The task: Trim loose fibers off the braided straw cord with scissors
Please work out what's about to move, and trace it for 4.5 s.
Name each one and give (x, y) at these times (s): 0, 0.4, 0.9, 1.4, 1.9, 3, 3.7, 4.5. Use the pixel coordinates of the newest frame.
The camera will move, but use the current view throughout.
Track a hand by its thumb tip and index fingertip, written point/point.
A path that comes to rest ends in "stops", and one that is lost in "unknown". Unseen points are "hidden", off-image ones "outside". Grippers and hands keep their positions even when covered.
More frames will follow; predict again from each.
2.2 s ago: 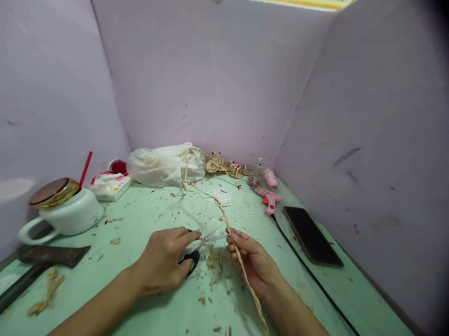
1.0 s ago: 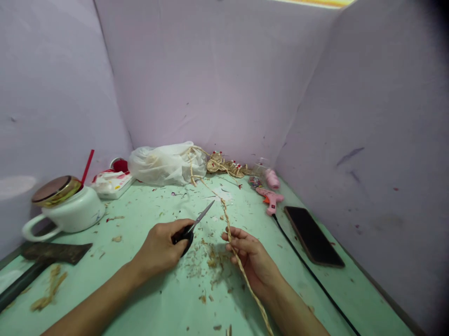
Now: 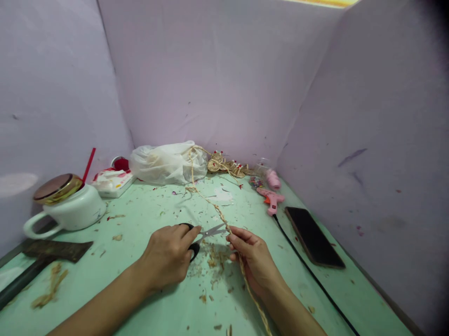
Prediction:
black-handled scissors: (201, 235) (201, 233) (201, 233) (184, 215) (198, 199) (182, 203) (192, 222) (188, 215)
braided straw cord: (229, 230) (230, 229) (230, 232) (224, 234) (212, 241) (222, 236) (212, 248) (209, 247)
left hand: (187, 247)/(201, 229) (184, 243)/(199, 227) (185, 245)/(199, 229) (192, 226)/(188, 216) (208, 207)/(201, 198) (185, 219)/(183, 209) (202, 236)/(195, 223) (201, 227)/(193, 217)
right hand: (228, 234)/(227, 228) (229, 233)/(230, 228) (227, 236)/(228, 231) (226, 237)/(225, 241) (211, 247)/(209, 250) (222, 241)/(218, 238) (218, 264)/(207, 250) (209, 254)/(210, 258)

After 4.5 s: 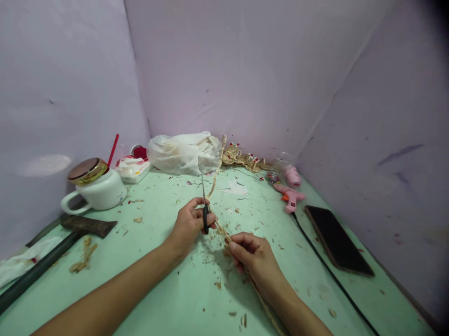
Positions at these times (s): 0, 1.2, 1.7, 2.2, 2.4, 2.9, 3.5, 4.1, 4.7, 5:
black-handled scissors: (205, 203) (216, 235) (215, 231) (215, 227) (215, 227) (213, 227) (212, 223) stops
braided straw cord: (226, 237) (247, 225) (247, 223) (246, 222) (247, 222) (246, 225) (248, 223) (246, 225) stops
left hand: (218, 217)/(210, 206) (201, 247)/(215, 244) (201, 242)/(218, 229) (198, 236)/(213, 221) (199, 236)/(213, 221) (197, 235)/(212, 220) (196, 234)/(210, 217) (201, 236)/(214, 218) (198, 234)/(214, 218) (198, 232)/(215, 219)
right hand: (226, 244)/(226, 248) (246, 227)/(244, 225) (247, 229)/(244, 224) (248, 229)/(244, 222) (247, 229)/(243, 221) stops

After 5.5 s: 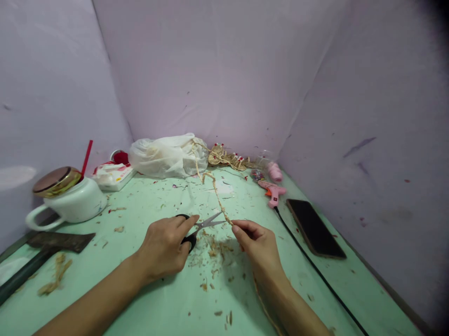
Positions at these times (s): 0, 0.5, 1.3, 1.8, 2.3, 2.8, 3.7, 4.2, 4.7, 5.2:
braided straw cord: (231, 223) (226, 230) (224, 230) (224, 230) (220, 237) (222, 234) (223, 231) (221, 235) stops
left hand: (184, 239)/(198, 218) (184, 242)/(200, 220) (184, 243)/(200, 222) (182, 243)/(201, 227) (181, 249)/(200, 228) (183, 242)/(200, 230) (185, 247)/(201, 225) (186, 250)/(204, 225) (183, 247)/(202, 224) (184, 244)/(201, 234)
right hand: (231, 226)/(230, 224) (228, 232)/(224, 231) (224, 235)/(226, 234) (224, 235)/(226, 235) (219, 242)/(223, 239) (221, 237)/(224, 238) (222, 235)/(220, 232) (221, 241)/(215, 233) (218, 242)/(214, 237) (221, 240)/(217, 235)

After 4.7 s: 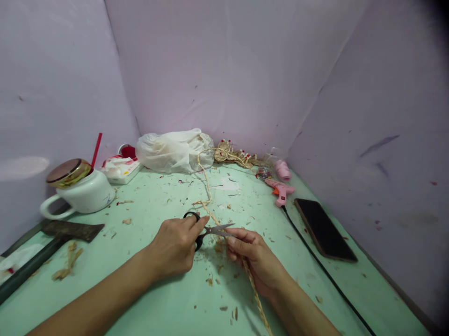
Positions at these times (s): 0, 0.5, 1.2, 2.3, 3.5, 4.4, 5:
black-handled scissors: (208, 231) (206, 228) (186, 205) (190, 199) (206, 227) (177, 200) (166, 200)
braided straw cord: (226, 233) (229, 232) (220, 236) (206, 250) (227, 221) (233, 223) (226, 228)
left hand: (189, 241)/(208, 219) (191, 239)/(207, 230) (195, 210)/(192, 203) (199, 214)/(191, 200) (191, 238)/(206, 218) (171, 213)/(173, 207) (179, 203)/(177, 206)
right hand: (226, 239)/(221, 233) (229, 236)/(224, 231) (223, 247)/(217, 235) (204, 256)/(201, 262) (232, 228)/(224, 220) (234, 226)/(224, 218) (228, 234)/(217, 228)

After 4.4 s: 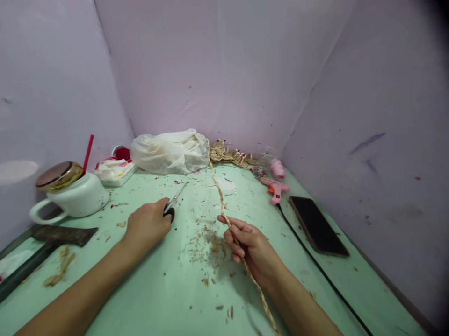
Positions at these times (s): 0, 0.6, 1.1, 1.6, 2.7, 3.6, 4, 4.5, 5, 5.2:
black-handled scissors: (173, 202) (162, 202) (152, 208) (152, 208) (152, 208) (152, 208) (152, 208) (156, 207) (181, 223) (193, 228)
braided straw cord: (228, 222) (220, 227) (217, 227) (216, 231) (209, 236) (211, 235) (217, 228) (224, 222) (228, 218) (230, 218)
left hand: (166, 215)/(169, 208) (174, 204)/(173, 207) (216, 197)/(210, 208) (207, 197)/(201, 205) (202, 194)/(199, 203) (212, 202)/(212, 210) (219, 207)/(224, 214) (147, 218)/(153, 214) (172, 228)/(185, 205) (193, 250)/(202, 227)
right hand: (229, 225)/(219, 218) (222, 234)/(212, 228) (220, 230)/(214, 238) (223, 225)/(215, 234) (212, 255)/(215, 261) (206, 248)/(217, 250) (214, 231)/(212, 228) (222, 225)/(220, 218) (230, 223)/(227, 215) (231, 222)/(227, 214)

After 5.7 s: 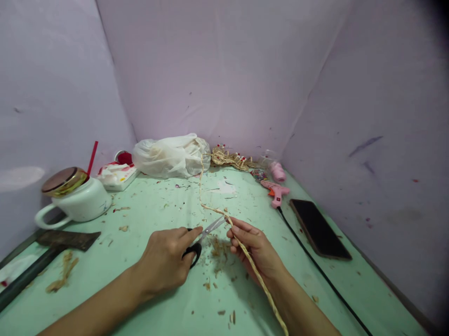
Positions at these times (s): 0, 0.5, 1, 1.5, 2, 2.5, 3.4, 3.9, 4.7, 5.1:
black-handled scissors: (202, 236) (201, 235) (174, 208) (188, 200) (199, 207) (201, 210) (203, 227) (192, 207) (190, 212) (193, 214)
braided straw cord: (230, 222) (230, 223) (226, 225) (209, 240) (210, 249) (214, 239) (230, 225) (231, 224) (207, 249) (208, 248)
left hand: (190, 250)/(202, 230) (187, 249)/(201, 229) (185, 218)/(180, 206) (201, 208)/(195, 198) (210, 219)/(203, 207) (214, 220)/(206, 209) (187, 237)/(203, 220) (189, 222)/(195, 210) (204, 226)/(200, 212) (206, 229)/(202, 214)
right hand: (230, 227)/(227, 218) (230, 227)/(226, 219) (226, 232)/(222, 225) (212, 251)/(206, 250) (206, 261)/(211, 264) (212, 244)/(211, 242) (226, 228)/(228, 226) (230, 226)/(229, 225) (205, 258)/(208, 257) (208, 246)/(208, 249)

